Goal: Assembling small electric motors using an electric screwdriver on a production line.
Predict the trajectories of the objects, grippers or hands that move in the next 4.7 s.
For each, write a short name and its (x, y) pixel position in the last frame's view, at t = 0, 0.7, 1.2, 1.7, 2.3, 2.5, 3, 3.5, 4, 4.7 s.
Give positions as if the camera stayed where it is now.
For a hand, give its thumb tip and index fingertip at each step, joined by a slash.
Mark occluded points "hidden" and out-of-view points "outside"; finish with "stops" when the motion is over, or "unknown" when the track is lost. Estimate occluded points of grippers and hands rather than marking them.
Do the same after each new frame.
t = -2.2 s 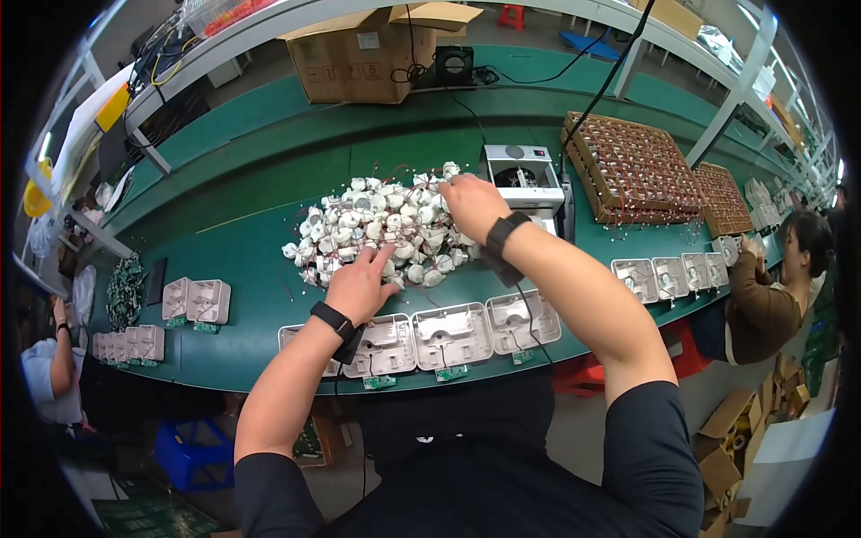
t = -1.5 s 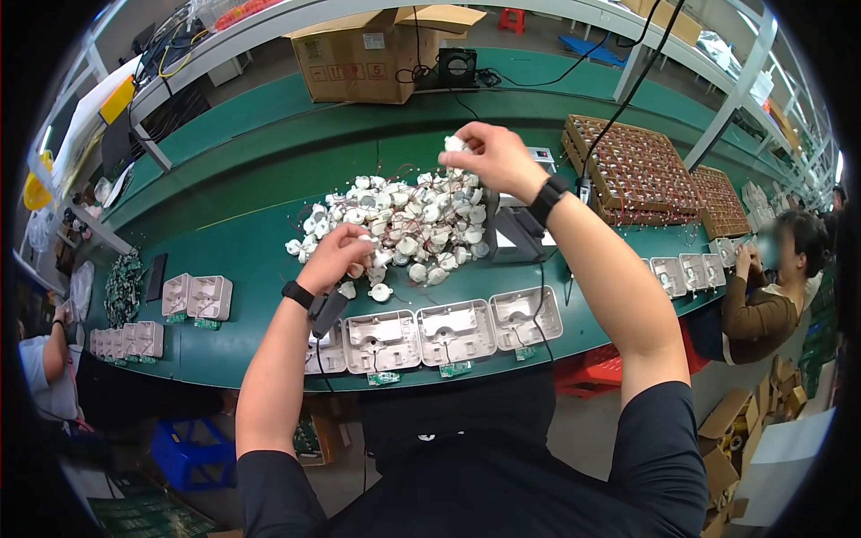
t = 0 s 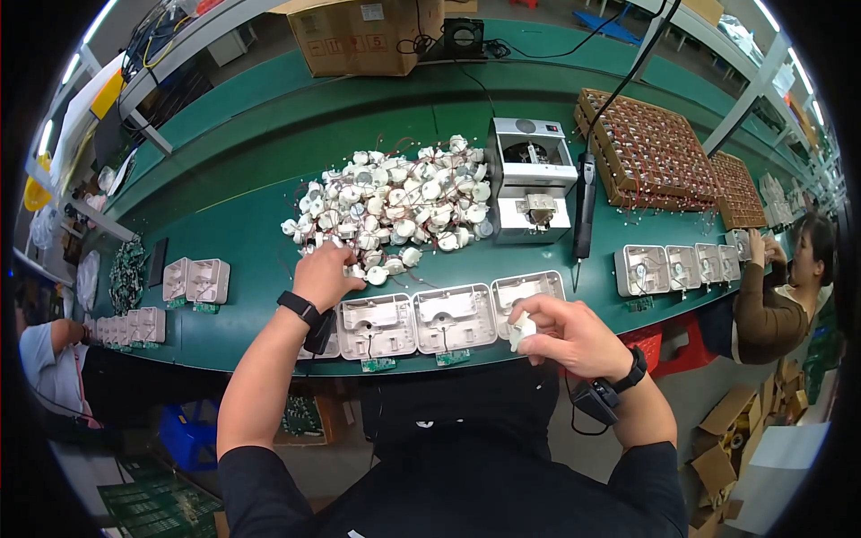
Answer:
small white wired motor: (522, 330) (532, 325) (546, 300) (542, 314) (521, 308) stops
small white wired motor: hidden hidden hidden (424, 329) (383, 316) (392, 333) (421, 315) (492, 352) hidden hidden
small white wired motor: hidden (261, 182) (237, 179) (327, 319) (325, 361) (327, 369) (349, 364) (395, 374) (437, 345) (432, 345)
small white wired motor: hidden (247, 209) (223, 204) (300, 305) (293, 343) (294, 349) (315, 347) (368, 377) (420, 366) (416, 365)
left hand: (359, 279)/(350, 265) (246, 185)/(277, 163) (218, 177)/(254, 151) (288, 319)/(347, 278) (292, 382)/(346, 331) (294, 391)/(350, 337) (312, 385)/(371, 331) (380, 365)/(405, 348) (421, 323)/(446, 323) (425, 325)/(441, 329)
right hand: (520, 344)/(514, 323) (536, 333)/(520, 317) (547, 310)/(550, 289) (540, 321)/(550, 313) (516, 317)/(540, 321) (517, 317)/(536, 315) (447, 347)/(458, 301) (485, 337)/(466, 345) (487, 381)/(475, 382) (472, 417)/(465, 416)

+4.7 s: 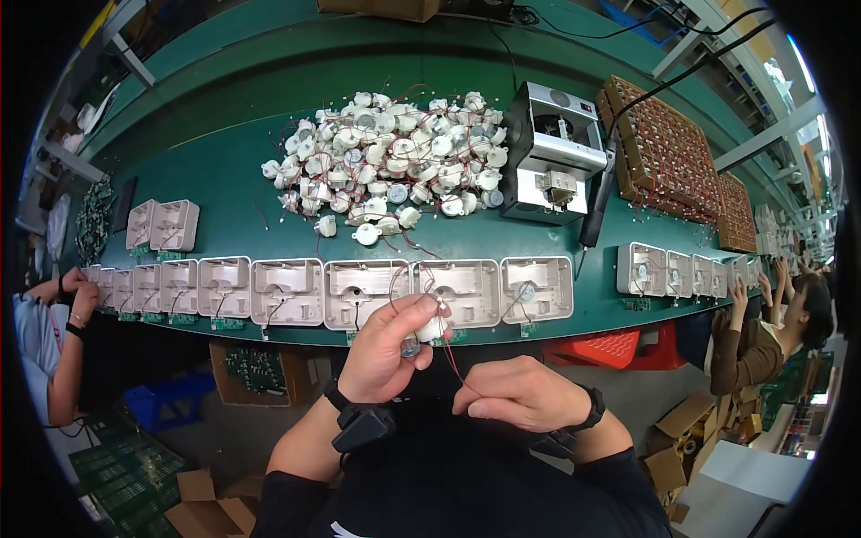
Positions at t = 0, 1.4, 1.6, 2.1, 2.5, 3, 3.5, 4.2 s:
small white wired motor: hidden (453, 365) (442, 372) (446, 309) (443, 297) stops
small white wired motor: (430, 324) hidden hidden (380, 362) (388, 365) (413, 375) (395, 403) (477, 358)
small white wired motor: (410, 346) hidden (403, 383) (360, 374) (360, 379) (383, 384) (374, 401) (345, 386)
left hand: (425, 302)/(441, 306) (443, 378)/(452, 349) (442, 395)/(436, 358) (389, 373)/(395, 342) (394, 384)/(395, 343) (417, 391)/(416, 355) (403, 417)/(417, 394) (379, 385)/(389, 366)
right hand: (472, 412)/(463, 408) (456, 385)/(452, 353) (459, 385)/(456, 356) (462, 320)/(455, 304) (459, 314)/(449, 300) (421, 384)/(408, 356) (417, 419)/(384, 391) (503, 360)/(465, 336)

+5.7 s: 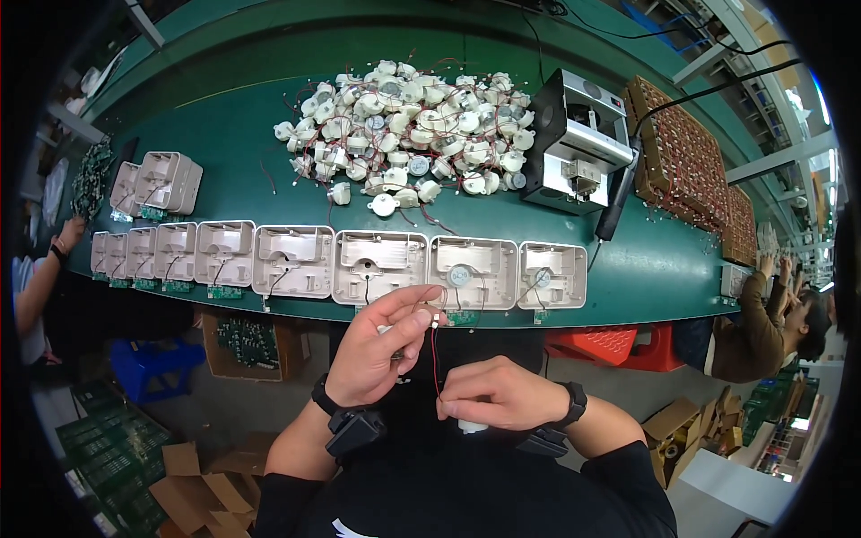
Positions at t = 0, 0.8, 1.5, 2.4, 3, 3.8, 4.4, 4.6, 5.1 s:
small white wired motor: (472, 422) (485, 425) (431, 349) (384, 295) (369, 275) (370, 267) stops
small white wired motor: (389, 336) (381, 333) (355, 367) (362, 375) (346, 386) (360, 367) (319, 323) (277, 273) (280, 263)
left hand: (423, 315)/(437, 290) (422, 334)/(425, 312) (379, 362)/(388, 336) (364, 357)/(387, 342) (338, 375)/(354, 373) (379, 381)/(371, 344) (329, 335)/(317, 308) (280, 292)/(270, 269) (283, 278)/(275, 258)
right hand: (451, 409)/(448, 413) (463, 410)/(458, 414) (425, 332)/(421, 332) (397, 319)/(382, 291) (384, 280)/(371, 268) (399, 356)/(397, 350) (385, 406)/(368, 387) (423, 393)/(399, 358) (621, 290)/(626, 267)

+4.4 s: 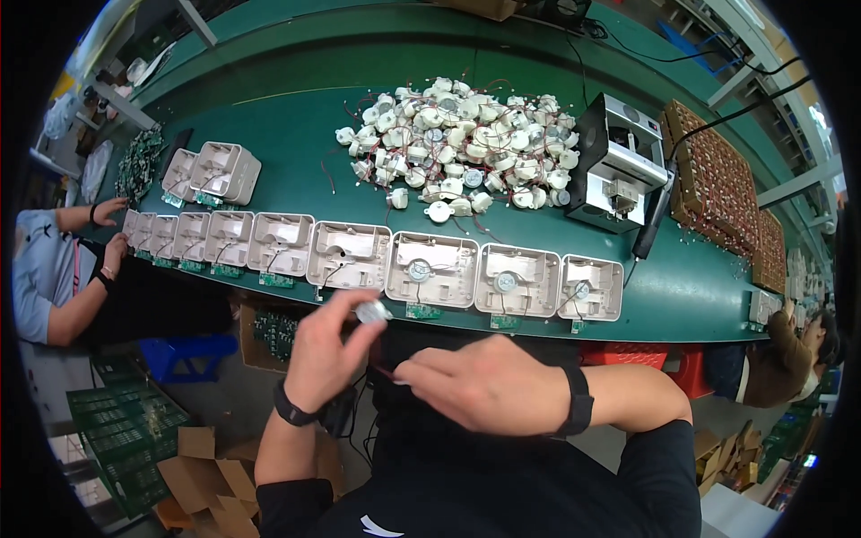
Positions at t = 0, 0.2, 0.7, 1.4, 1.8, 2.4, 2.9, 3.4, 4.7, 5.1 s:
black electric screwdriver: (654, 218) (654, 218) (654, 218) (654, 218) (649, 209) (698, 252) (698, 253) (715, 168) (706, 180) (711, 266)
small white wired motor: (373, 313) (334, 264) (335, 257) (337, 259) (324, 256) (333, 254) (352, 244) (356, 252) (351, 252) (346, 250)
left hand: (381, 326)/(372, 300) (335, 282)/(329, 260) (337, 272)/(331, 252) (340, 273)/(332, 251) (323, 274)/(319, 247) (335, 270)/(333, 244) (351, 259)/(349, 232) (354, 268)/(354, 240) (350, 266)/(349, 238) (347, 267)/(345, 238)
right hand: (431, 393)/(417, 373) (470, 381)/(454, 343) (654, 303)/(659, 281) (651, 244)/(658, 233) (641, 225)/(658, 219) (689, 226)/(692, 229) (682, 232)/(692, 232) (695, 139)/(698, 143) (687, 156)/(687, 162) (686, 244)/(695, 239)

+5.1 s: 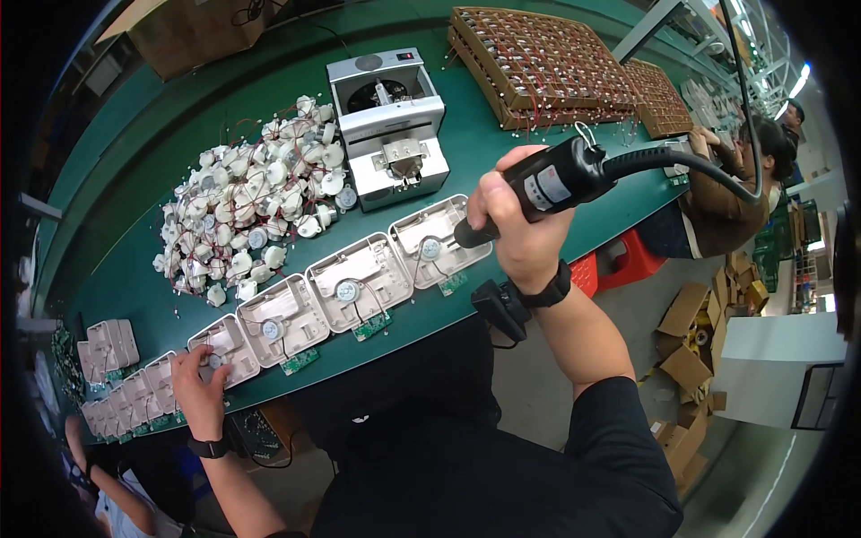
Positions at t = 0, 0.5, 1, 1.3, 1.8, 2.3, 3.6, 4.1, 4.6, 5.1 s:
black electric screwdriver: (535, 191) (502, 196) (527, 162) (501, 95) (522, 159) (512, 175) (489, 219) (463, 207) (479, 109) (477, 210)
small white wired motor: (213, 360) (214, 359) (242, 339) (243, 338) (249, 339) (247, 341) (265, 330) (265, 328) (292, 318) (292, 319)
beige plastic housing with circuit board: (437, 242) (437, 242) (459, 215) (430, 215) stops
beige plastic housing with circuit board: (359, 281) (359, 281) (388, 255) (373, 258) (373, 258) (373, 258) (373, 258) (373, 258) (420, 249) (422, 245)
beige plastic housing with circuit board: (282, 320) (282, 320) (309, 296) (290, 301) (290, 301) (290, 301) (290, 301) (290, 301) (335, 290) (368, 271)
beige plastic housing with circuit board: (223, 352) (223, 352) (254, 329) (254, 329) (259, 329) (258, 332) (276, 320) (277, 318) (304, 307) (304, 310)
left hand: (222, 373)/(205, 352) (222, 371)/(205, 350) (251, 353)/(233, 331) (250, 354)/(232, 330) (239, 345)/(220, 330) (243, 345)/(221, 328) (260, 334)/(240, 312) (261, 333)/(240, 312) (289, 324)/(262, 304) (288, 324)/(262, 304)
right hand: (489, 180)/(502, 163) (452, 194)/(470, 177) (494, 151)/(505, 142) (461, 77)/(469, 77) (480, 140)/(491, 133) (475, 167)/(491, 157) (448, 210)/(465, 183) (427, 200)/(444, 179) (431, 101)/(445, 85) (439, 202)/(455, 181)

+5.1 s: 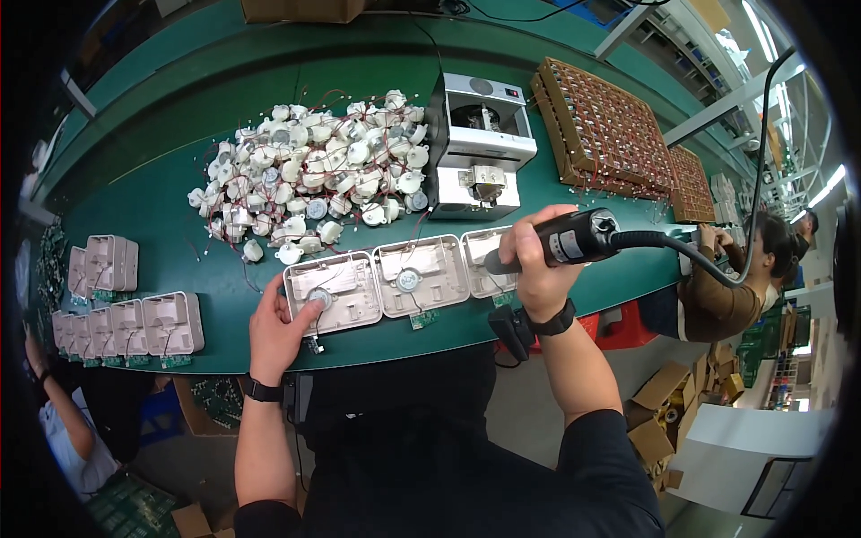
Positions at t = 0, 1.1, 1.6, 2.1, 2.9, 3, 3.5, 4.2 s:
black electric screwdriver: (554, 243) (548, 249) (523, 246) (587, 179) (516, 257) (512, 251) (571, 148) (506, 260)
small white wired motor: (319, 299) (346, 289) (346, 290) (371, 287) (372, 287) (373, 285) (408, 284) (411, 287)
beige plastic housing with circuit board: (534, 236) (534, 236) (534, 236) (534, 236) (534, 236) (534, 236) (616, 250) (598, 244)
beige plastic housing with circuit board: (494, 261) hidden hidden (535, 251) hidden hidden hidden hidden
beige plastic housing with circuit board: (421, 274) (421, 274) (421, 274) (473, 269) (452, 271) (452, 271) (496, 270) hidden
beige plastic housing with circuit board: (332, 293) (361, 284) (361, 285) (385, 281) (387, 282) (386, 281) (422, 280) (424, 280)
left hand: (315, 302)/(290, 275) (348, 295)/(319, 258) (349, 295)/(319, 258) (371, 293)/(339, 256) (373, 294)/(343, 255) (374, 293)/(344, 255) (409, 296)/(375, 255) (413, 295)/(379, 254)
right hand: (520, 228)/(538, 215) (511, 235)/(528, 215) (495, 230)/(511, 215) (559, 158)/(569, 151) (466, 247)/(489, 229) (469, 245)/(491, 224) (546, 128)/(551, 131) (455, 254)/(476, 230)

